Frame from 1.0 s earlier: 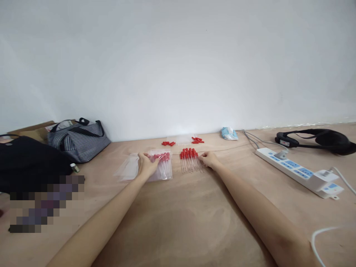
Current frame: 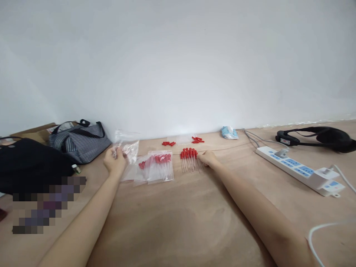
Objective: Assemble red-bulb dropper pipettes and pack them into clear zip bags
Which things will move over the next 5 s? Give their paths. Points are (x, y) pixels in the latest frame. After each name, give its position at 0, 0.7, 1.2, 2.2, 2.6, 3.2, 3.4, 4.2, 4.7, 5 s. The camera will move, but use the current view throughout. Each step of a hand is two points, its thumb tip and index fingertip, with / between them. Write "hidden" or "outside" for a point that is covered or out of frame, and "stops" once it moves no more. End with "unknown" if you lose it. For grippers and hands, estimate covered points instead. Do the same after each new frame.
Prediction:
clear zip bag: (147, 174) (185, 193) (190, 193) (189, 190) (190, 191) stops
red-bulb dropper pipette: hidden (200, 158) (212, 162) (201, 185) (201, 185) (197, 191) (195, 195) stops
red-bulb dropper pipette: hidden hidden hidden hidden hidden hidden hidden (200, 160) (217, 169) (219, 169)
right hand: (198, 157)/(201, 162) (198, 158)/(199, 159) (211, 163)/(214, 154) (207, 184)/(210, 181) (206, 187)/(209, 183) (206, 186)/(209, 187) (206, 188)/(206, 193) (197, 153)/(199, 155) (222, 155)/(224, 160) (226, 156)/(228, 160)

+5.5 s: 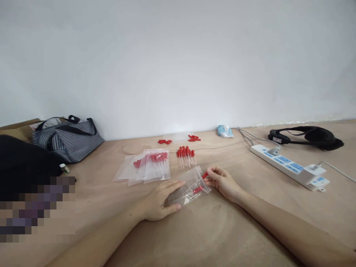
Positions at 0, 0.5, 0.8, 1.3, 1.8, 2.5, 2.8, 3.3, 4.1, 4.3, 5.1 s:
red-bulb dropper pipette: (200, 180) (191, 186) (191, 188) (191, 188) (191, 188) hidden hidden hidden hidden hidden hidden
red-bulb dropper pipette: hidden hidden (194, 159) (196, 157) (216, 167) (195, 181) (192, 185) stops
red-bulb dropper pipette: hidden hidden hidden hidden hidden hidden hidden (193, 159) (194, 159) (197, 158) (210, 165)
left hand: (180, 207)/(186, 184) (179, 207)/(187, 185) (180, 208)/(187, 189) (179, 209)/(190, 193) (180, 208)/(187, 187) (180, 208)/(187, 185) (180, 208)/(187, 186) (179, 209)/(189, 192) (180, 209)/(189, 191) (179, 209)/(189, 192) (180, 208)/(188, 187)
right hand: (208, 169)/(210, 172) (199, 180)/(200, 182) (201, 160)/(202, 162) (196, 148)/(196, 151) (224, 154)/(225, 159) (199, 176)/(200, 175) (196, 175)/(197, 178) (195, 155)/(196, 157) (193, 154)/(193, 155) (195, 151)/(197, 152) (217, 155)/(219, 158)

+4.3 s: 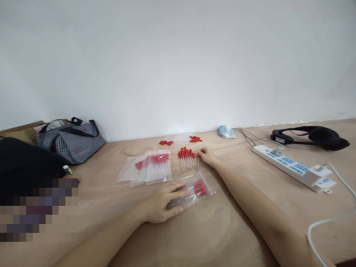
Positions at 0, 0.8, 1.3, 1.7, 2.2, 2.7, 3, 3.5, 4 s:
red-bulb dropper pipette: (199, 159) (213, 166) (196, 182) (193, 187) (194, 185) (194, 185) (194, 185) hidden hidden
red-bulb dropper pipette: hidden hidden hidden hidden (195, 160) (207, 159) (218, 166) (199, 176) (190, 183)
right hand: (197, 152)/(199, 153) (219, 156)/(221, 159) (201, 178)/(201, 176) (199, 175)/(206, 185) (194, 154)/(195, 153) (210, 148)/(212, 151) (224, 156)/(227, 159) (207, 168)/(211, 169) (198, 177)/(198, 183)

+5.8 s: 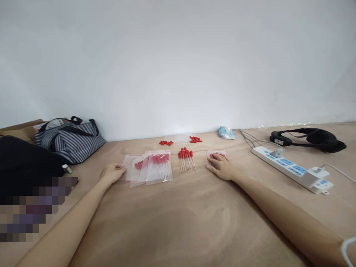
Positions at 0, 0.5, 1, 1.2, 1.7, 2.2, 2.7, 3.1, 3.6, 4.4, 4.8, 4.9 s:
clear zip bag: (130, 168) (148, 160) (186, 196) (186, 196) (186, 196) (187, 196) (187, 194) (187, 194) (190, 193) stops
red-bulb dropper pipette: (192, 159) (192, 159) (192, 159) (193, 159) (209, 167) (210, 169) (198, 185) (198, 191) (195, 194) stops
left hand: (126, 167)/(123, 168) (142, 155)/(143, 154) (183, 204)/(188, 193) (186, 211)/(193, 195) unknown
right hand: (208, 167)/(208, 159) (209, 168)/(207, 161) (194, 156)/(194, 154) (193, 159)/(193, 155) (207, 163)/(210, 152) (207, 166)/(211, 155) (203, 177)/(205, 175) (202, 189)/(204, 186) (207, 188)/(202, 186) (196, 162)/(197, 161) (189, 160)/(191, 153) (189, 160)/(191, 153)

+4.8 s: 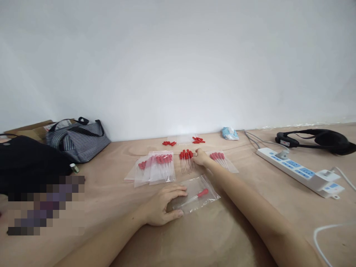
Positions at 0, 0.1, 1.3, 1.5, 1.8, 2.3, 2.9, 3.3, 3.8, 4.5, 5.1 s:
red-bulb dropper pipette: (192, 159) (193, 159) (204, 180) (199, 187) (196, 191) (196, 193) (196, 193) (196, 193) hidden hidden hidden
red-bulb dropper pipette: hidden hidden hidden hidden (194, 160) (193, 160) (207, 160) (222, 170) (205, 179) (197, 192) (197, 192)
left hand: (182, 215)/(189, 196) (182, 214)/(189, 196) (182, 213)/(190, 189) (182, 213)/(189, 189) (181, 213)/(189, 190) (182, 214)/(190, 198) (182, 214)/(190, 197) (183, 213)/(190, 196) (182, 214)/(190, 190) (183, 214)/(191, 194) (183, 215)/(191, 195)
right hand: (192, 160)/(194, 153) (192, 160)/(194, 153) (207, 177)/(208, 176) (206, 181)/(203, 184) (203, 185)/(205, 188) (195, 157)/(196, 158) (209, 148)/(208, 147) (228, 159)/(228, 158) (213, 168)/(217, 168) (207, 171)/(208, 173) (191, 159)/(194, 153)

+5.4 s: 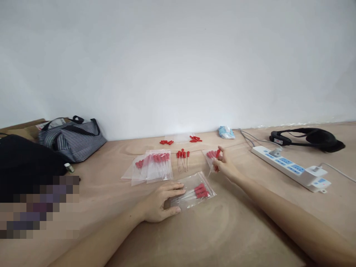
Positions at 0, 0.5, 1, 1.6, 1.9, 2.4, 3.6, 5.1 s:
red-bulb dropper pipette: (215, 159) (210, 169) (195, 186) (191, 186) (191, 186) (191, 186) hidden hidden
red-bulb dropper pipette: (187, 159) (187, 159) (187, 159) (187, 159) (187, 158) (205, 157) (197, 178) (192, 182)
left hand: (179, 212)/(187, 193) (179, 210)/(186, 187) (178, 209)/(186, 185) (179, 211)/(189, 191) (179, 211)/(188, 191) (179, 211)/(188, 191) (179, 210)/(187, 187) (180, 207)/(186, 188)
right hand: (212, 162)/(216, 148) (212, 165)/(215, 161) (201, 179)/(200, 182) (199, 160)/(199, 162) (188, 154)/(188, 155) (212, 145)/(210, 148) (202, 172)/(202, 171) (200, 172)/(205, 170)

